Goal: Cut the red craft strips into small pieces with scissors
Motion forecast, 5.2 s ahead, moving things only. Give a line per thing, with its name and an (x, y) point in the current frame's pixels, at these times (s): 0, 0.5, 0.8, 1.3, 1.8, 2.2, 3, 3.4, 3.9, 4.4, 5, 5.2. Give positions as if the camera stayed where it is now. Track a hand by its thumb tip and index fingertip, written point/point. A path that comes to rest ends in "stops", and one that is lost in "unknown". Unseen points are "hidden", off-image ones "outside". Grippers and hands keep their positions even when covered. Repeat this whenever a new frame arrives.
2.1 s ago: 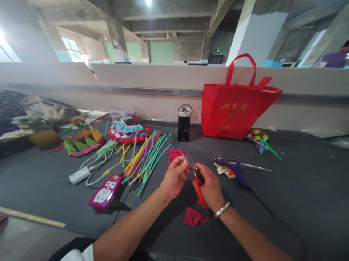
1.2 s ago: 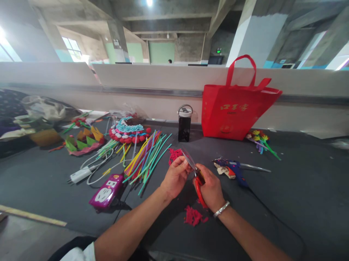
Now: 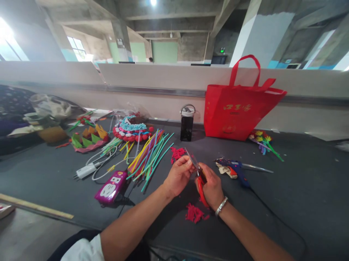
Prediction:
red-handled scissors: (199, 174) (200, 175) (206, 176) (195, 185) (213, 161) (213, 162) (216, 160) (216, 159) (216, 161) (214, 160) (211, 160) (210, 161)
small red craft strip: (192, 161) (195, 164) (188, 155) (181, 155) hidden hidden hidden hidden hidden hidden hidden hidden
left hand: (193, 163)/(193, 162) (196, 166)/(194, 165) (190, 159)/(188, 161) (181, 156)/(181, 155) (203, 163)/(203, 161) (218, 198)/(226, 201) (205, 208)/(211, 206) (210, 164)/(211, 157) (205, 229)/(213, 207) (195, 206)/(201, 194) (197, 221)/(196, 221) (198, 220)/(199, 221)
right hand: (200, 176)/(197, 164) (199, 175)/(197, 164) (201, 176)/(201, 166) (197, 186)/(190, 177) (211, 166)/(211, 155) (211, 166)/(211, 155) (214, 162)/(214, 153) (214, 162)/(214, 153) (215, 163)/(214, 153) (212, 163)/(211, 154) (210, 164)/(208, 155) (209, 165)/(207, 156)

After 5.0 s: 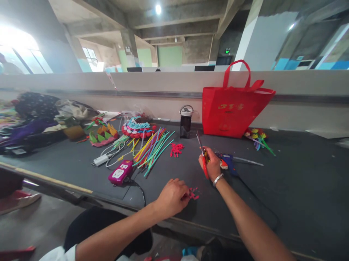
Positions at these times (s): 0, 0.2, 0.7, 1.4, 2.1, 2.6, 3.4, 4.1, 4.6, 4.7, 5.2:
red-handled scissors: (203, 152) (202, 153) (200, 154) (192, 158) (196, 156) (204, 154) (192, 159) stops
small red craft strip: hidden (190, 192) (189, 179) (182, 150) (191, 160) (193, 159) (183, 150) stops
left hand: (188, 199)/(187, 200) (188, 197)/(189, 198) (192, 180)/(189, 178) (184, 149)/(182, 149) (191, 163)/(190, 163) (195, 161)/(192, 163) (183, 149)/(181, 150) stops
right hand: (203, 156)/(201, 148) (202, 156)/(200, 148) (198, 157)/(198, 149) (195, 162)/(190, 152) (194, 158)/(193, 151) (197, 156)/(198, 150) (194, 163)/(190, 153) stops

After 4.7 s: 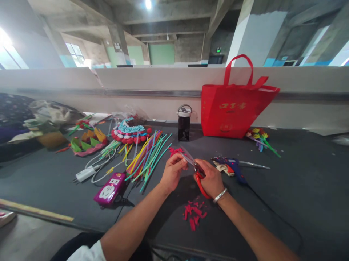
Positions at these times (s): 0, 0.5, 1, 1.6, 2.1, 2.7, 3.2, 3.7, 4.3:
red-handled scissors: (196, 167) (196, 168) (207, 166) (207, 165) (210, 163) (195, 169) (196, 168) stops
small red craft strip: (186, 159) (186, 158) (192, 163) (197, 167) (195, 167) (186, 159) stops
left hand: (188, 161)/(186, 162) (187, 159)/(185, 160) (191, 166)/(190, 168) (196, 168)/(196, 169) (196, 169)/(194, 170) (187, 159)/(185, 159) (188, 160)/(187, 160) (188, 160)/(187, 160) (190, 162)/(188, 162)
right hand: (198, 173)/(193, 162) (198, 172)/(193, 162) (199, 168)/(200, 159) (200, 167)/(200, 160) (202, 166)/(203, 158) (197, 174)/(192, 162) (198, 173)/(192, 162) (198, 173)/(192, 162) (199, 171)/(195, 161)

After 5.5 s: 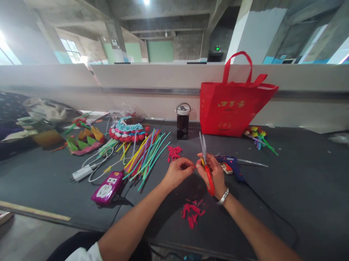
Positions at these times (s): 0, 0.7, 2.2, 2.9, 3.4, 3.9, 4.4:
red-handled scissors: (206, 162) (192, 168) (193, 168) (193, 168) (193, 168) (194, 169) (207, 163)
small red craft strip: (194, 167) (184, 158) (184, 159) (184, 158) (185, 158) (187, 159) (191, 165)
left hand: (194, 169)/(195, 169) (185, 158)/(185, 160) (186, 159)/(185, 161) (186, 159)/(185, 161) (187, 160)/(186, 161) (189, 160)/(187, 162) (191, 165)/(191, 166)
right hand: (198, 164)/(200, 156) (193, 173)/(190, 160) (196, 172)/(191, 161) (195, 172)/(191, 160) (195, 172)/(191, 161) (194, 172)/(191, 161) (199, 166)/(201, 157)

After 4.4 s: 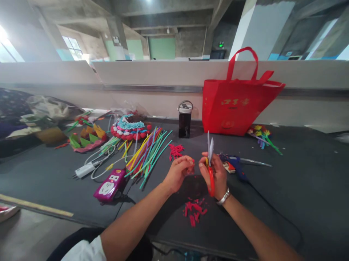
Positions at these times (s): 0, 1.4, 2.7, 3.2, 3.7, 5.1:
red-handled scissors: (210, 162) hidden (194, 167) (195, 167) (202, 163) (201, 163)
small red craft strip: (194, 164) (196, 166) (186, 157) (186, 157) (184, 152) (181, 146)
left hand: (194, 163)/(194, 165) (197, 167)/(195, 168) (189, 158)/(186, 158) (188, 157)/(186, 158) (185, 153)/(184, 154) (183, 148)/(181, 146)

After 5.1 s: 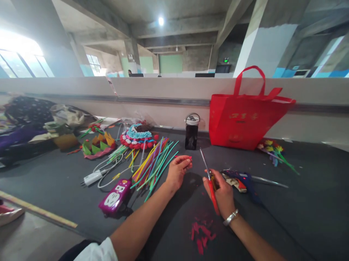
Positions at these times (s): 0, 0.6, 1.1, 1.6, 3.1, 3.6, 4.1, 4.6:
red-handled scissors: (209, 178) (219, 175) (224, 174) (220, 176) (208, 175) stops
small red craft strip: (189, 158) (204, 168) (208, 176) (208, 177) (196, 163) stops
left hand: (191, 160)/(189, 158) (204, 170)/(197, 161) (209, 177)/(209, 176) (210, 181)/(208, 181) (198, 164)/(197, 165) stops
right hand: (205, 179)/(206, 172) (210, 176)/(214, 168) (215, 175)/(217, 167) (213, 177)/(212, 168) (211, 183)/(208, 168) stops

